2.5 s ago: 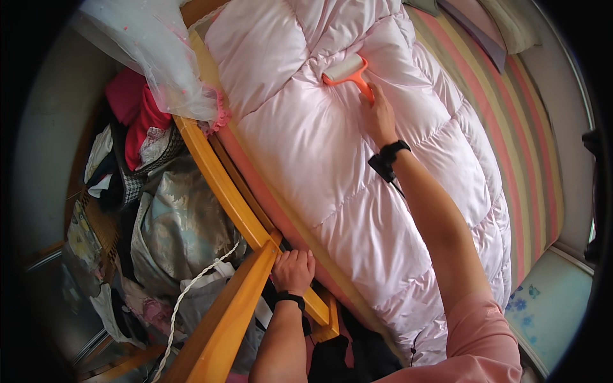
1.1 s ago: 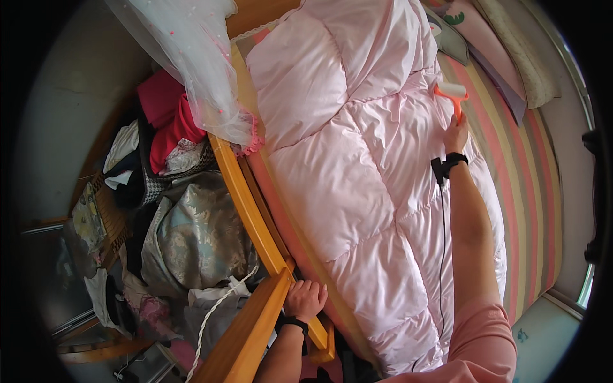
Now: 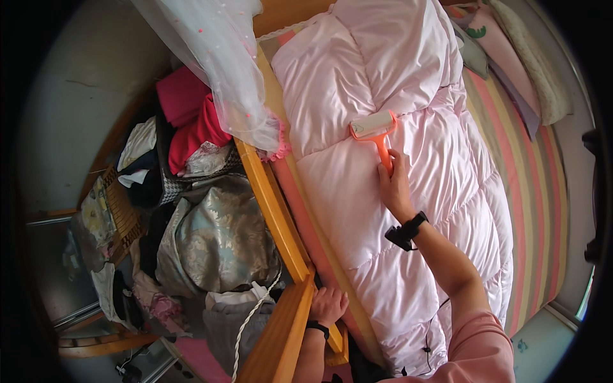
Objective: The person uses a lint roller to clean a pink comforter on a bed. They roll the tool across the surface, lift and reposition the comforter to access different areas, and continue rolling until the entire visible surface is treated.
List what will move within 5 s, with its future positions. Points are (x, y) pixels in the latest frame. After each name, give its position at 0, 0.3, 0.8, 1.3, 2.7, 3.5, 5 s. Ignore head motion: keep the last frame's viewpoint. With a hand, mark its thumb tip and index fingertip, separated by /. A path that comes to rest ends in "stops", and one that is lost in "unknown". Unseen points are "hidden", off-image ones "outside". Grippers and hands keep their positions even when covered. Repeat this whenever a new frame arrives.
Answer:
orange lint roller: (375, 132) (343, 49) (428, 92) (375, 155) (430, 232) (456, 158) (458, 206)
left hand: (346, 293)/(336, 301) (345, 293)/(335, 301) (345, 293)/(335, 299) (342, 293)/(331, 298) (337, 287)/(327, 293) stops
right hand: (379, 161)/(385, 147) (353, 70)/(359, 61) (428, 117)/(434, 110) (393, 189)/(398, 173) (438, 264)/(444, 249) (464, 191)/(468, 178) (474, 237)/(477, 224)

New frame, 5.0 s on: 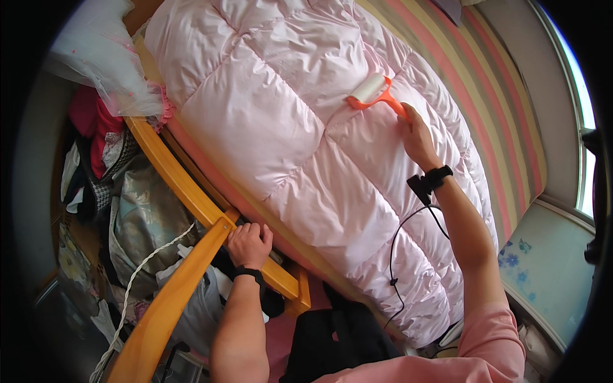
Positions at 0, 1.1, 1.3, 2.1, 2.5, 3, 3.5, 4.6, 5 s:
orange lint roller: (374, 96) (423, 232) (390, 232) (389, 275) (414, 306) (424, 280) (446, 316) (416, 322) (413, 300)
left hand: (264, 226)/(257, 235) (258, 221)/(251, 231) (256, 220)/(249, 229) (247, 206)/(236, 213) (234, 198)/(228, 204) (310, 300)/(312, 295) (360, 308)/(373, 289) (418, 331)/(414, 329) (413, 307)/(407, 306)
right hand: (408, 124)/(408, 110) (433, 252)/(436, 239) (405, 259)/(409, 245) (395, 297)/(401, 287) (415, 323)/(420, 315) (420, 299)/(427, 291) (444, 327)/(448, 324) (408, 339)/(408, 330) (414, 343)/(404, 334)

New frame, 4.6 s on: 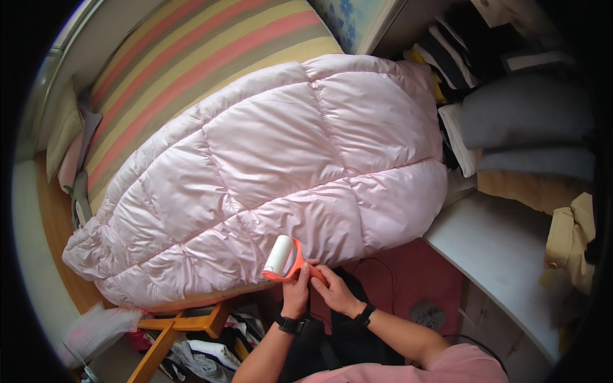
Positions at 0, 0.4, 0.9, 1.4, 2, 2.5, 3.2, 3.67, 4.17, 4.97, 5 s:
orange lint roller: (287, 262) (242, 260) (234, 272) (155, 318) (189, 274) (195, 304) (155, 220) (163, 254) (196, 230) (244, 262) (240, 259)
pink quilted comforter: (268, 182) (268, 182) (249, 192) (190, 218) (166, 235) (166, 231) (195, 215) (208, 193) (189, 218) (160, 223) (160, 222)
left hand: (306, 265)/(314, 261) (258, 259)/(267, 258) (253, 265)/(254, 261) (162, 311)/(165, 303) (211, 281)/(205, 272) (209, 303)/(210, 302) (165, 220)/(172, 216) (172, 250)/(185, 246) (219, 236)/(222, 226) (259, 275)/(254, 261) (257, 274)/(254, 262)
right hand: (313, 281)/(313, 268) (430, 219)/(418, 218) (437, 218)/(429, 211) (236, 285)/(232, 275) (310, 243)/(312, 225) (129, 239)/(110, 218) (303, 188)/(311, 177) (286, 191)/(283, 185) (409, 142)/(404, 127) (186, 140)/(166, 102) (187, 140)/(169, 104)

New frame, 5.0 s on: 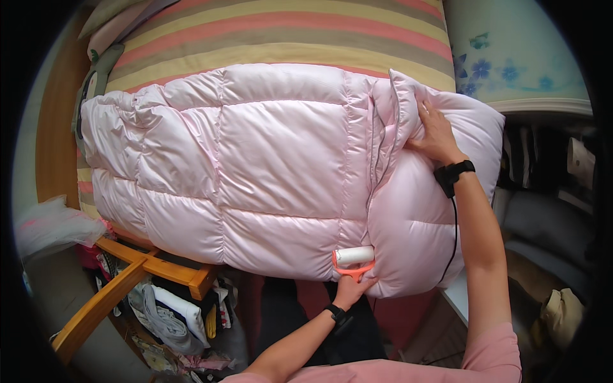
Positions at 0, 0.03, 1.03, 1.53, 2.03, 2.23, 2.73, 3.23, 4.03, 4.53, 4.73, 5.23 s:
orange lint roller: (354, 262) (355, 259) (257, 235) (244, 145) (235, 144) (226, 141) (237, 135) (122, 157) (101, 129) (169, 125) (222, 111) (207, 73)
pink quilted comforter: (297, 177) (296, 176) (210, 181) (202, 165) (184, 167) (186, 161) (134, 167) (122, 171) (114, 177) (162, 170) (162, 167) (177, 167)
left hand: (374, 281)/(366, 266) (374, 279)/(368, 267) (258, 256)/(278, 243) (121, 198)/(124, 207) (96, 208)/(101, 206) (101, 204)/(99, 204) (132, 178)/(131, 170) (130, 203)/(132, 196) (85, 166)/(89, 162) (97, 198)/(100, 190) (108, 201)/(108, 191) (91, 183)/(84, 179)
right hand: (408, 138)/(420, 97) (405, 138)/(416, 97) (279, 275)/(273, 250) (245, 166)/(247, 169) (233, 163)/(233, 168) (227, 161)/(228, 167) (231, 152)/(235, 145) (128, 171)/(134, 164) (106, 162)/(108, 165) (167, 147)/(170, 142) (219, 134)/(220, 130) (206, 88)/(208, 94)

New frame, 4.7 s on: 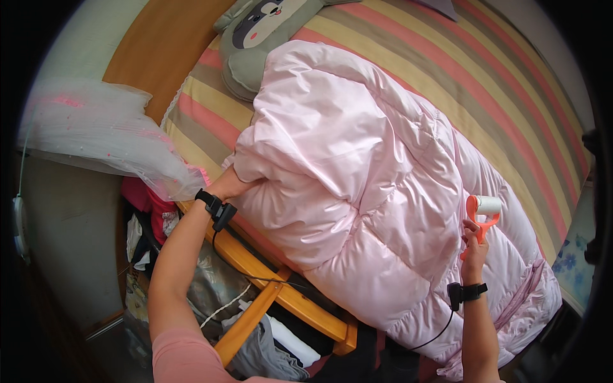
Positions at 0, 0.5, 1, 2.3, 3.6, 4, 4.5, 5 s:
orange lint roller: (483, 214) (487, 160) (500, 141) (518, 271) (482, 301) (510, 269) (475, 332) (453, 324)
pink quilted comforter: (388, 206) (382, 204) (390, 204) (382, 215) (476, 297) (490, 306) (472, 293) (472, 293)
left hand: (257, 173)/(257, 154) (223, 116)/(213, 102) (282, 53)/(273, 54) (207, 159)/(219, 156) (416, 341)/(429, 321) (415, 366)/(428, 351) (419, 367)/(433, 350) (537, 337)/(552, 310)
right hand: (469, 230)/(465, 222) (480, 175)/(470, 174) (488, 163)/(485, 158) (498, 288)/(497, 281) (473, 308)/(470, 303) (496, 292)/(493, 286) (461, 339)/(458, 331) (443, 333)/(441, 328)

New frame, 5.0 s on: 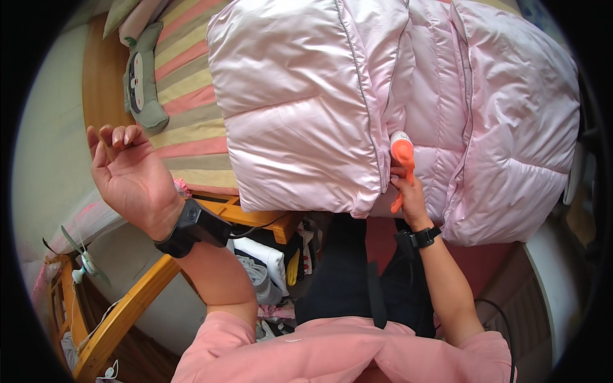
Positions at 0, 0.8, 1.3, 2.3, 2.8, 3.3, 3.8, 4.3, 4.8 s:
orange lint roller: (402, 160) (383, 175) (426, 148) (426, 85) (408, 88) (367, 47) (390, 171) (379, 200) (410, 209)
pink quilted comforter: (393, 115) (409, 111) (411, 101) (406, 93) (396, 89) (381, 88) (392, 87) (419, 105) (443, 110)
left hand: (109, 149)/(103, 129) (359, 249)/(354, 242) (316, 90)/(308, 83) outside (258, 19)/(266, 16) (217, 38)/(215, 41) outside outside outside
right hand: (392, 178)/(388, 173) (372, 202)/(377, 208) (409, 168)/(403, 172) (386, 93)/(389, 97) (376, 99)/(387, 95) (349, 74)/(349, 66) (374, 190)/(380, 173) (368, 205)/(381, 199) (401, 213)/(408, 209)

